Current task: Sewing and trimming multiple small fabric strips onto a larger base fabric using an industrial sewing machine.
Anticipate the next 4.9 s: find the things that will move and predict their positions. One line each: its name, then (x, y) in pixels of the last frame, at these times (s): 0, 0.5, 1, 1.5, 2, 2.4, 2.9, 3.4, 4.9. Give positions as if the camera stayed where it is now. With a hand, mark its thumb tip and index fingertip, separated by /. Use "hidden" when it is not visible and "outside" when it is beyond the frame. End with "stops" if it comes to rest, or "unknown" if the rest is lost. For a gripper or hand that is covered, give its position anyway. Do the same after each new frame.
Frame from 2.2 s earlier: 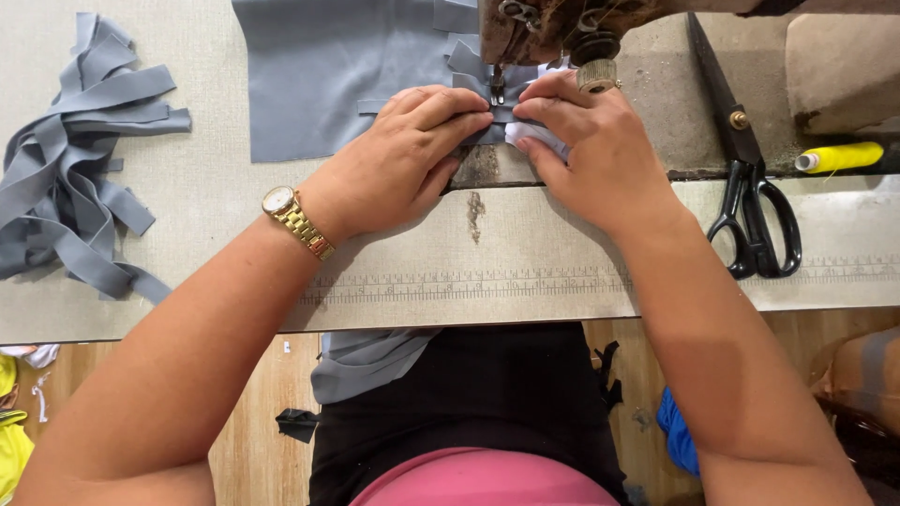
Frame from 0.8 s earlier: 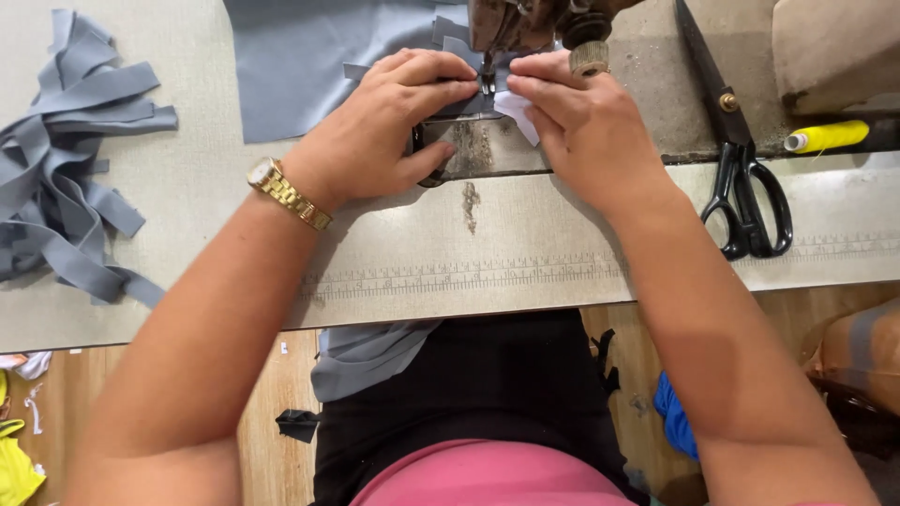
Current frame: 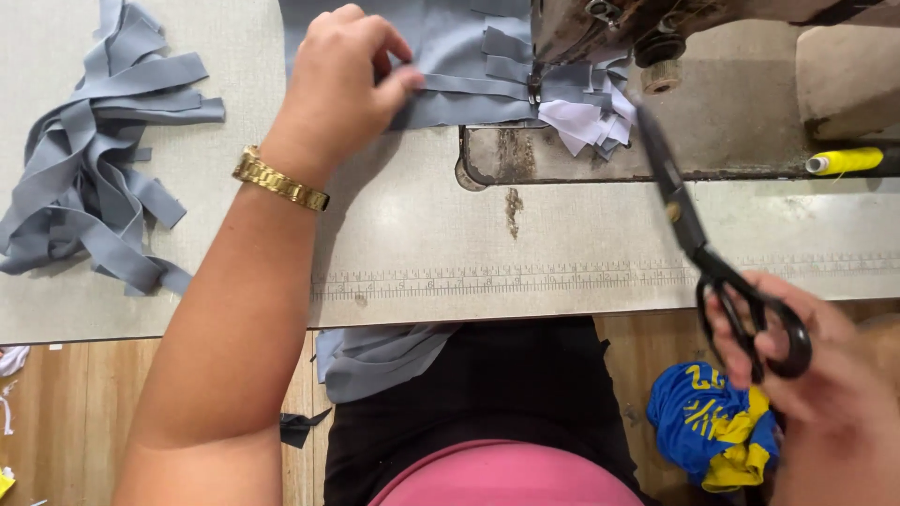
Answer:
black tailor's scissors: (689, 239) (551, 221) (543, 221) (769, 179) (774, 154) stops
single grey fabric strip: (453, 84) (444, 70) (426, 64) (498, 131) (536, 170) (529, 169) (530, 157) (527, 157) (520, 106)
left hand: (406, 64)/(402, 58) (427, 58)/(398, 74) (402, 54)/(386, 69) (501, 132)/(491, 141) (508, 162)/(499, 161) (510, 152)/(485, 158) (510, 144)/(489, 146) (509, 145)/(485, 147) (489, 90)/(493, 78)
right hand: (757, 332)/(720, 286) (647, 269)/(575, 288) (600, 282)/(580, 294) (739, 248)/(784, 251) (679, 199)/(676, 163) (586, 154)/(576, 136) (575, 146)/(582, 124) (609, 133)/(583, 124) (555, 110)/(563, 109)

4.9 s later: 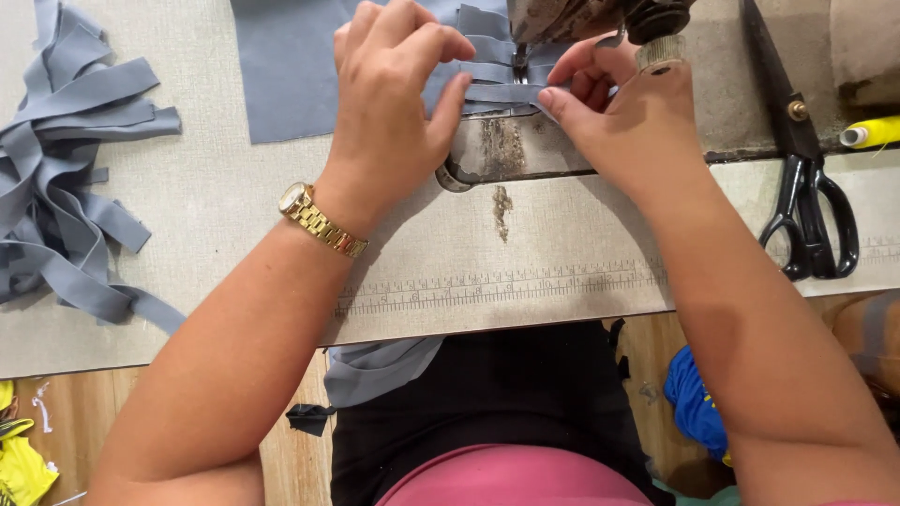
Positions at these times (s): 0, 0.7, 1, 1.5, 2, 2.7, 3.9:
large grey base fabric: (316, 59) (316, 59) (316, 59) (316, 59) (316, 59) (367, 57) (368, 58)
single grey fabric strip: (503, 94) (530, 96) (522, 98) (525, 95) (530, 91) (525, 94) (524, 75)
left hand: (465, 79)/(468, 66) (493, 118)/(510, 106) (491, 116)/(512, 100) (489, 118)/(507, 99) (474, 113)/(509, 89) (484, 128)/(517, 109) (478, 127)/(516, 90)
right hand: (544, 94)/(554, 93) (575, 78)/(577, 76) (547, 109)/(538, 98) (549, 93)/(545, 88) (552, 94)/(565, 68) (545, 103)/(536, 105) (543, 79)/(537, 83)

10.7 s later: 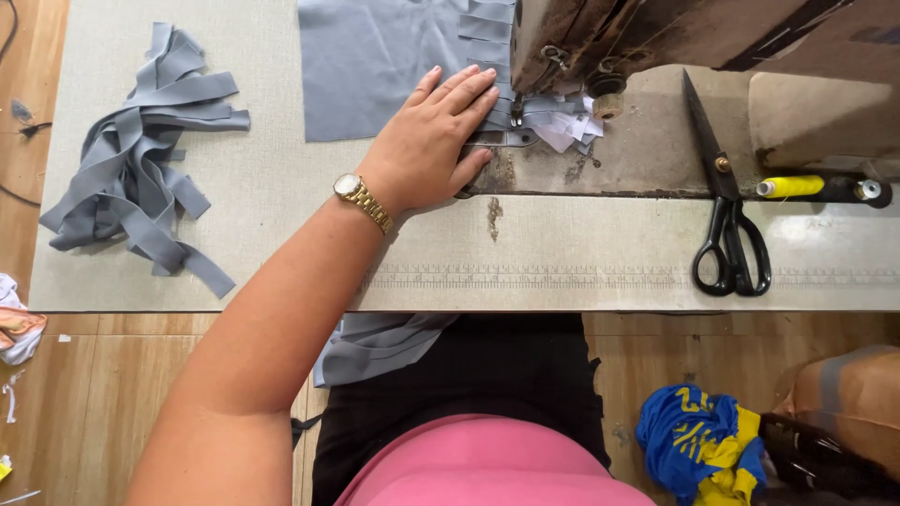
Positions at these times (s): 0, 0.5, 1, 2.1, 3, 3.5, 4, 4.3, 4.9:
bunch of grey fabric strips: (141, 162) (141, 162) (166, 174) (766, 159) (757, 145) (775, 134) (765, 141) stops
left hand: (493, 155)/(500, 93) (454, 147)/(467, 78) (195, 213)/(182, 189) (607, 329)/(626, 282) (624, 314)/(647, 267) (623, 314)/(646, 269) (483, 182)/(508, 192) (491, 75)/(528, 68) (517, 87)/(517, 75)

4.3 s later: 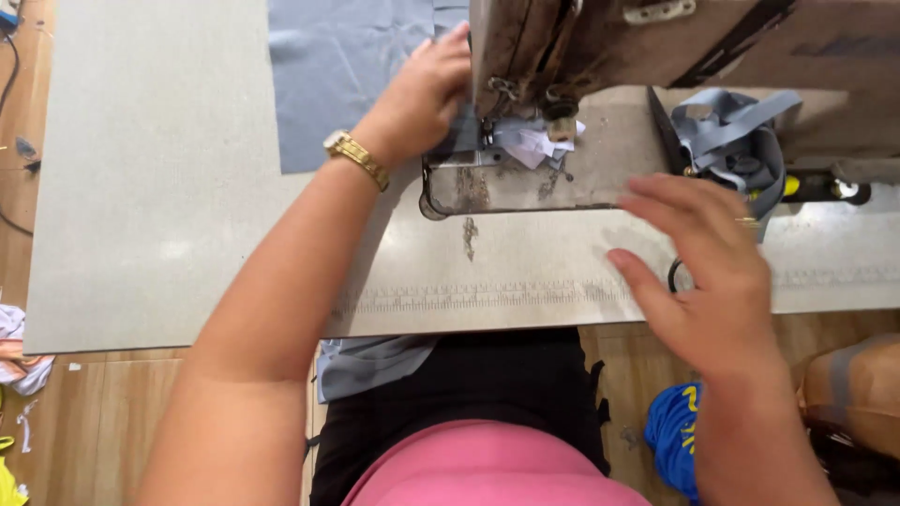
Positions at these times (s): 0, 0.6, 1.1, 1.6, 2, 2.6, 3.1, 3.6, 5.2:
black tailor's scissors: (681, 163) (681, 163) (681, 163) (681, 163) (681, 163) (681, 163) (681, 163) (648, 222) (459, 210)
large grey base fabric: (359, 73) (364, 73) (362, 75) (355, 71) (307, 74) (280, 88) (290, 98) stops
left hand: (458, 89)/(494, 80) (486, 98)/(487, 86) (487, 96)/(481, 83) (485, 79)/(487, 45) (425, 40)/(415, 14) (401, 55)/(388, 22) (393, 100)/(441, 104) (404, 101)/(424, 80) (399, 88)/(377, 42)
right hand: (619, 243)/(631, 205) (590, 205)/(605, 158) (516, 159)/(550, 52) (489, 188)/(504, 93) (517, 165)/(545, 64) (681, 265)/(709, 211) (673, 299)/(702, 263) (660, 292)/(674, 269) (542, 249)/(514, 274)

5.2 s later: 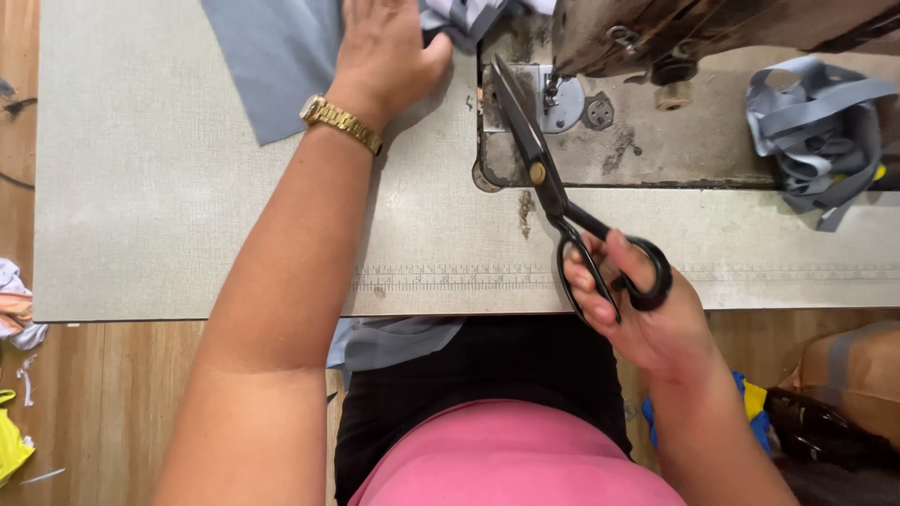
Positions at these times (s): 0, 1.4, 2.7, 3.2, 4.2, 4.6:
black tailor's scissors: (547, 190) (554, 365) (415, 333) (413, 334) (537, 336) (584, 309)
large grey base fabric: (312, 49) (207, 174) (232, 198) (225, 206) (178, 178) (177, 209)
left hand: (442, 39)/outside (245, 171)/(204, 242) (319, 196)/(289, 237) (304, 203)/(317, 228) (150, 227)/(116, 269) (411, 140)/(403, 95)
right hand: (614, 234)/(574, 258) (654, 425)/(603, 390) (501, 398)/(487, 370) (490, 408)/(482, 370) (614, 410)/(583, 387) (671, 366)/(601, 339)

